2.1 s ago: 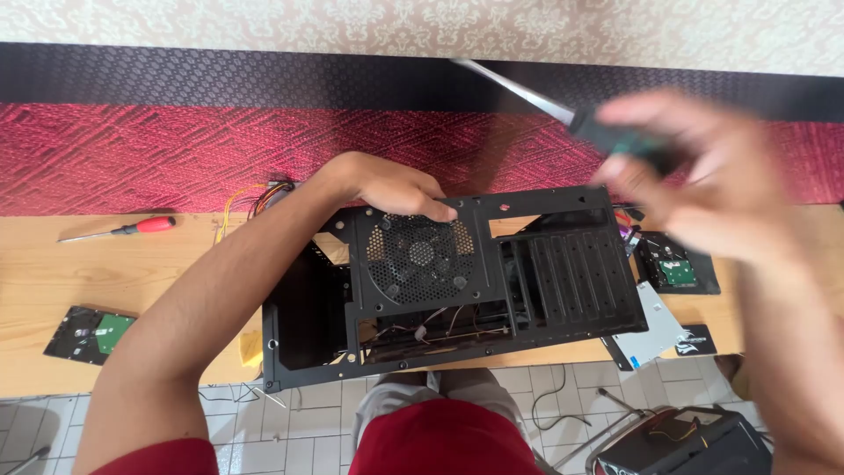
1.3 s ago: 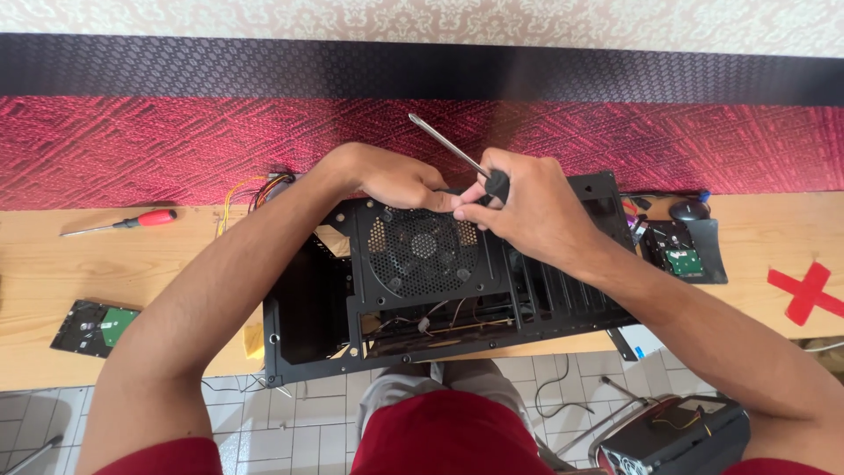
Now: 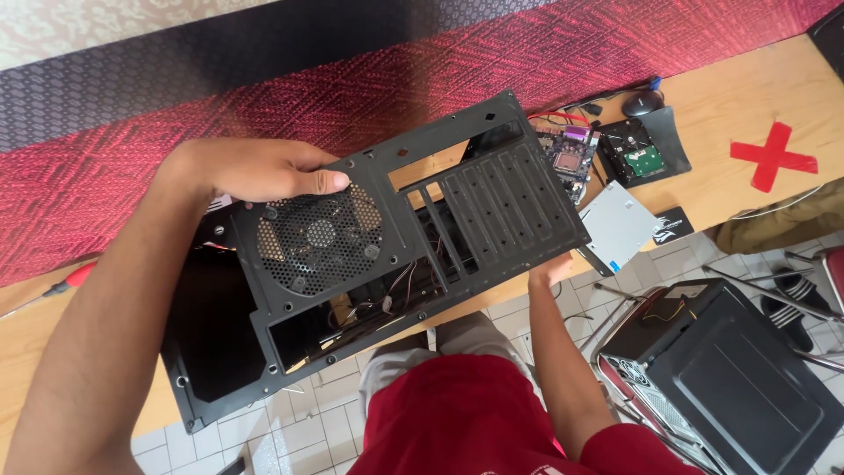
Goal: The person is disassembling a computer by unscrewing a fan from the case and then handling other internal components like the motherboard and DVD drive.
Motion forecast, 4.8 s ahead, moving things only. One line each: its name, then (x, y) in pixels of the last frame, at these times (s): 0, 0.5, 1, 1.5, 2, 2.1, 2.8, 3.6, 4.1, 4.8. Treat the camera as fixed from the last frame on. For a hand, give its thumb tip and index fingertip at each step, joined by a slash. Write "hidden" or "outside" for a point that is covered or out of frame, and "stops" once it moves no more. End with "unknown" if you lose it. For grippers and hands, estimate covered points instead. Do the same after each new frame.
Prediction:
black and green screwdriver: (584, 259) (578, 252) (678, 199) (509, 210) (502, 210) (501, 211) (450, 196) (362, 217) (377, 218) (380, 199)
left hand: (345, 180)/(359, 200) (351, 175)/(344, 207) (350, 180)/(348, 207) (348, 230)/(331, 229) (339, 227)/(349, 225) (340, 227)/(349, 224) (344, 233)/(351, 227) (339, 224)/(343, 225) stops
right hand: (539, 247)/(544, 252) (554, 251)/(555, 257) (639, 197)/(687, 181) (532, 217)/(555, 191) (535, 185)/(555, 176) (532, 183)/(555, 178) (444, 194)/(460, 157) (463, 203)/(406, 265) (422, 247)/(380, 233) (376, 263)/(384, 199)

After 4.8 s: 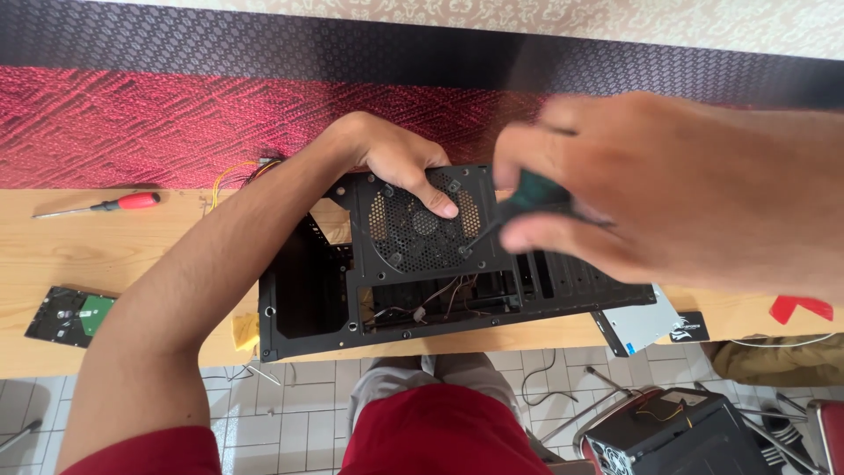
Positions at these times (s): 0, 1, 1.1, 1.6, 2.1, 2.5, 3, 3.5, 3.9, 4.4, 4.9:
black and green screwdriver: (525, 201) (543, 214) (560, 203) (602, 206) (598, 219) (587, 234) (510, 244) (783, 304) (583, 327) (573, 321) (576, 317)
small silver fan screw: (464, 251) (468, 254) (469, 254) (483, 238) (490, 211) hidden hidden hidden hidden hidden hidden
left hand: (453, 216)/(446, 221) (456, 219)/(448, 224) (456, 219)/(448, 224) (453, 219)/(444, 223) (453, 224)/(460, 206) (452, 223)/(464, 205) (458, 239)/(465, 211) (462, 239)/(441, 220) (473, 235)/(424, 220) (478, 238)/(426, 220) (457, 181)/(402, 185)
right hand: (507, 252)/(521, 203) (616, 207)/(525, 197) (621, 212)/(552, 182) (643, 218)/(603, 191) (618, 237)/(592, 209) (571, 241)/(566, 231) (482, 226)/(481, 223) (809, 254)/(798, 262) (573, 319)/(567, 324) (561, 313)/(561, 310) (570, 314)/(562, 314)

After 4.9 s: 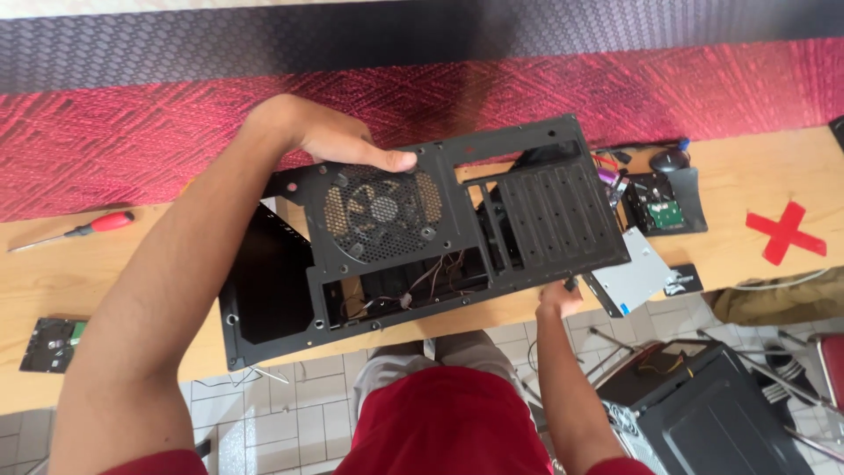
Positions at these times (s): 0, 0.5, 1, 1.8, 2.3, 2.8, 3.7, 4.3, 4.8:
black and green screwdriver: (570, 282) (725, 256) (463, 163) (445, 149) (374, 118) (328, 127) (298, 118) (330, 130) (339, 122)
left hand: (412, 162)/(363, 172) (403, 167)/(389, 168) (409, 143)/(371, 179) (413, 148)/(368, 187) (406, 153)/(363, 173) (408, 156)/(394, 126) (413, 163)/(340, 148) (412, 157)/(404, 139) (411, 161)/(383, 133)
right hand: (563, 280)/(556, 282) (719, 247)/(765, 223) (464, 157)/(458, 147) (441, 160)/(431, 147) (372, 152)/(358, 116) (272, 65)/(398, 30) (271, 103)/(299, 65) (326, 94)/(362, 108) (310, 96)/(352, 96)

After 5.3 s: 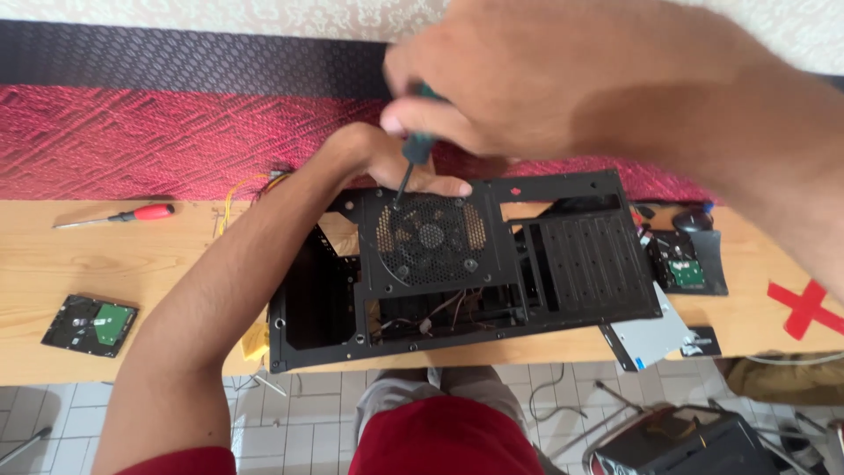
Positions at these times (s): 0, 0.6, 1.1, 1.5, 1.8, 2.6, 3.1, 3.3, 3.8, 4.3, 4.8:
black and green screwdriver: (418, 145) (430, 136) (526, 190) (507, 216) (411, 206) (772, 301) (556, 348) (564, 346) (586, 339) (729, 270) (537, 284)
left hand: (468, 194)/(426, 175) (469, 187)/(467, 174) (473, 188)/(429, 215) (471, 186)/(435, 193) (411, 199)/(418, 194) (479, 181)/(426, 191) (494, 182)/(416, 207) (500, 187)/(422, 215) (465, 202)/(406, 208) (420, 237)/(409, 233) (424, 239)/(399, 227)
right hand: (391, 135)/(435, 126) (436, 159)/(438, 129) (554, 205)/(529, 178) (494, 209)/(482, 204) (400, 209)/(401, 200) (746, 259)/(725, 272) (567, 331)/(566, 334) (566, 323)/(565, 325) (586, 332)/(582, 329) (677, 290)/(732, 256) (556, 294)/(549, 273)

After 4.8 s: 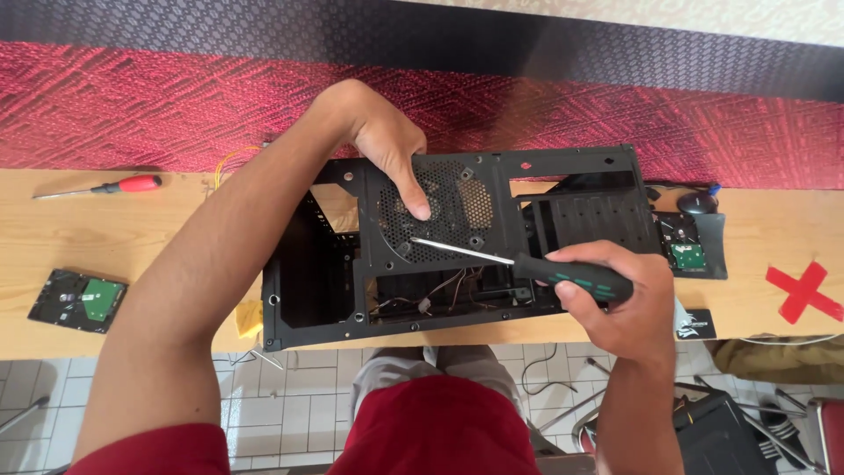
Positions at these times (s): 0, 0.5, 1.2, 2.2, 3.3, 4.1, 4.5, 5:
black and green screwdriver: (543, 270) (540, 265) (358, 151) (463, 205) (472, 53) (431, 100) (435, 95) (465, 124)
small silver fan screw: (404, 248) (404, 248) (416, 263) (414, 251) (409, 241) stops
left hand: (425, 220)/(398, 207) (423, 220)/(401, 207) (375, 175)/(392, 170) (403, 193)/(421, 180) (435, 207)/(416, 190) (418, 192)/(402, 211) (416, 189)/(403, 208) (426, 203)/(436, 206)
right hand: (563, 281)/(556, 259) (558, 274)/(551, 254) (283, 201)/(365, 110) (468, 229)/(485, 218) (476, 79)/(433, 8) (413, 133)/(408, 106) (413, 128)/(410, 103) (426, 192)/(439, 80)

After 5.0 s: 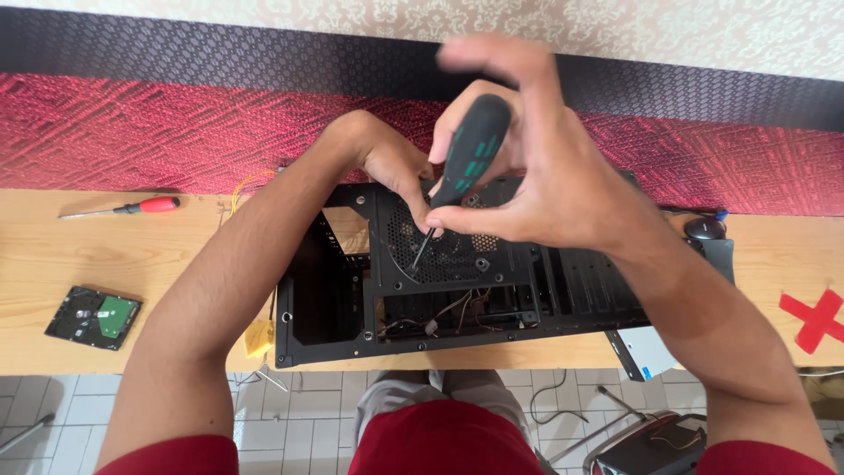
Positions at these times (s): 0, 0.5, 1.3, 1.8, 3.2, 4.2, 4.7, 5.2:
black and green screwdriver: (464, 165) (467, 201) (456, 228) (438, 238) (471, 230) (422, 290) (456, 246) (423, 286)
left hand: (429, 234)/(440, 236) (434, 238)/(433, 222) (424, 232)/(441, 222) (426, 232)/(441, 217) (434, 240)/(421, 233) (433, 241)/(406, 226) (436, 245)/(415, 231) (433, 254)/(413, 236)
right hand: (429, 227)/(440, 127) (452, 176)/(544, 175) (444, 252)/(442, 242) (514, 216)/(477, 265) (518, 236)/(481, 246) (417, 278)/(417, 275) (434, 247)/(431, 248) (422, 275)/(416, 273)

